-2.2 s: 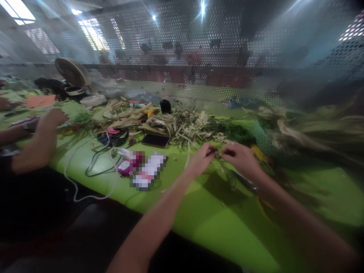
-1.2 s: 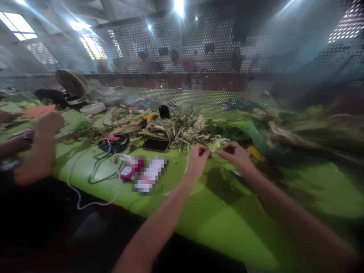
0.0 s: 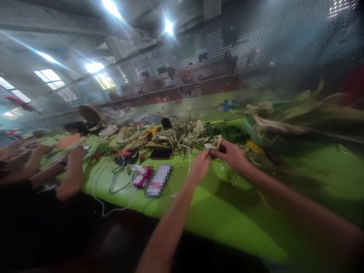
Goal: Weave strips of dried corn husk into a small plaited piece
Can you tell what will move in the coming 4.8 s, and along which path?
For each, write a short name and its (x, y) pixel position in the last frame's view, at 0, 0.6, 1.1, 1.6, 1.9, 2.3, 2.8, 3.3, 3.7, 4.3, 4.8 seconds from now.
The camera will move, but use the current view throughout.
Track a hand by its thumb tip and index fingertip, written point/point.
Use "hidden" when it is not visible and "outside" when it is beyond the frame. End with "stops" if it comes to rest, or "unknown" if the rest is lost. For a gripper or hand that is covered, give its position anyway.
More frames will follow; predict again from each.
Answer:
small plaited corn husk piece with loose strips: (212, 149) (223, 170) (220, 174) (225, 175) (216, 171) (217, 172) (221, 175) (226, 176) (223, 176) (223, 176) (218, 172)
left hand: (211, 154)/(215, 156) (220, 173)/(221, 174) (222, 181)/(226, 180) (225, 182)/(228, 183) (215, 174)/(217, 175) (214, 175)/(216, 176) (219, 177)/(220, 182) (224, 181)/(224, 183) (224, 180)/(226, 180) (227, 182)/(230, 181) (216, 175)/(216, 174)
right hand: (211, 152)/(212, 148) (225, 160)/(231, 167) (218, 173)/(219, 172) (227, 167)/(229, 167) (223, 169)/(225, 164) (224, 168)/(229, 171) (225, 174)/(228, 173) (230, 170)/(233, 170) (229, 168)/(230, 161) (221, 171)/(222, 171) (221, 172)/(225, 175)

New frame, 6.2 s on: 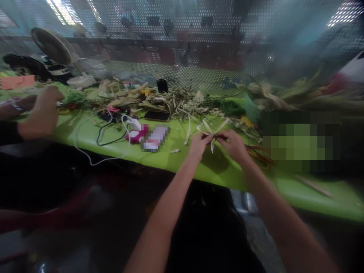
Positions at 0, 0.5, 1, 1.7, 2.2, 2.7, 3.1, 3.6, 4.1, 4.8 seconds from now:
small plaited corn husk piece with loose strips: (213, 136) (212, 134) (213, 138) (212, 135) (211, 136) (218, 135) (219, 134) (222, 135) (225, 138) (222, 140)
left hand: (215, 135)/(212, 136) (211, 133)/(209, 135) (214, 136)/(210, 139) (211, 132)/(210, 135) (212, 133)/(211, 134) (218, 139)/(215, 133) (220, 139)/(217, 134) (223, 140)/(222, 137) (222, 143)/(225, 141) (221, 144)/(225, 143)
right hand: (217, 138)/(214, 139) (215, 140)/(214, 136) (215, 140)/(215, 140) (215, 140)/(215, 135) (213, 140)/(211, 141) (221, 135)/(221, 134) (222, 133)/(223, 131) (225, 132)/(228, 128) (224, 133)/(227, 134) (222, 133)/(222, 134)

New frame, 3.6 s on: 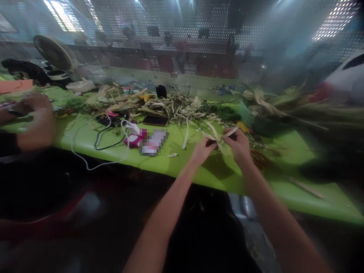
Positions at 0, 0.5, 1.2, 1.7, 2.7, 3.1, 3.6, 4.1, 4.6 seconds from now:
small plaited corn husk piece with loose strips: (219, 140) (222, 143) (219, 144) (218, 140) (216, 139) (212, 139) (214, 136) (215, 138) (219, 140)
left hand: (220, 144)/(219, 141) (219, 147)/(222, 145) (218, 148)/(223, 147) (217, 144)/(216, 139) (218, 142)/(217, 139) (214, 141)/(214, 139) (210, 135)/(212, 135) (216, 138)/(215, 138) (219, 140)/(217, 141)
right hand: (222, 136)/(224, 133) (221, 137)/(223, 138) (219, 138)/(219, 139) (223, 135)/(223, 137) (219, 139)/(219, 138) (215, 142)/(213, 140) (229, 131)/(220, 138) (216, 141)/(218, 140) (220, 135)/(222, 137)

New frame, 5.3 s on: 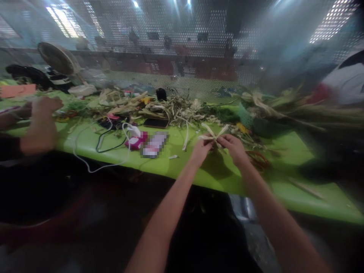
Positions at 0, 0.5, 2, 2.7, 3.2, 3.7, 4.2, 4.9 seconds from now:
left hand: (217, 142)/(216, 136) (216, 143)/(217, 138) (214, 141)/(217, 144) (214, 140)/(214, 144) (215, 142)/(215, 146) (218, 148)/(220, 150) (211, 138)/(212, 145) (217, 144)/(217, 148)

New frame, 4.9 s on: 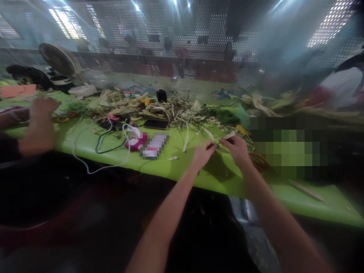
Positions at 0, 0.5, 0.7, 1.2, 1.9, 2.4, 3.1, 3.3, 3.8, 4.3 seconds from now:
small plaited corn husk piece with loose strips: (218, 143) (214, 142) (214, 142) (212, 142) (207, 142) (208, 139) (216, 141) (215, 142) (211, 144) (215, 145)
left hand: (217, 146)/(217, 150) (213, 141)/(213, 143) (214, 141)/(213, 144) (213, 141)/(212, 144) (209, 138)/(210, 139) (211, 140)/(211, 140) (216, 144)/(216, 143) (215, 144)/(215, 144) (211, 145)/(212, 147) (218, 150)/(221, 150)
right hand: (220, 140)/(221, 140) (215, 143)/(218, 144) (216, 143)/(219, 144) (218, 142)/(218, 143) (213, 148)/(208, 147) (208, 151)/(206, 150) (218, 141)/(219, 142) (217, 142)/(218, 141) (214, 146)/(214, 144) (216, 143)/(217, 142)

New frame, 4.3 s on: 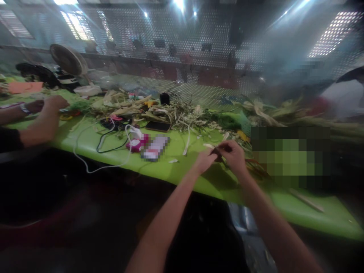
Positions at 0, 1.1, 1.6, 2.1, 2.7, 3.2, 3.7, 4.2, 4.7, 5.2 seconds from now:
small plaited corn husk piece with loose strips: (216, 150) (216, 149) (216, 149) (213, 151) (215, 149) (219, 147) (218, 137) (219, 139) (217, 140) (218, 142)
left hand: (219, 155)/(221, 156) (217, 149)/(218, 153) (216, 150)/(218, 150) (215, 153)/(218, 153) (216, 152)/(220, 155) (219, 145)/(223, 150) (218, 139)/(220, 142) (217, 143)/(218, 144) stops
right hand: (217, 148)/(218, 148) (217, 147)/(221, 147) (219, 150)/(213, 146) (215, 152)/(212, 149) (217, 150)/(216, 150) (217, 148)/(217, 143) (219, 137)/(219, 135) (221, 139)/(220, 139) (221, 140)/(221, 142) (221, 143)/(221, 145)

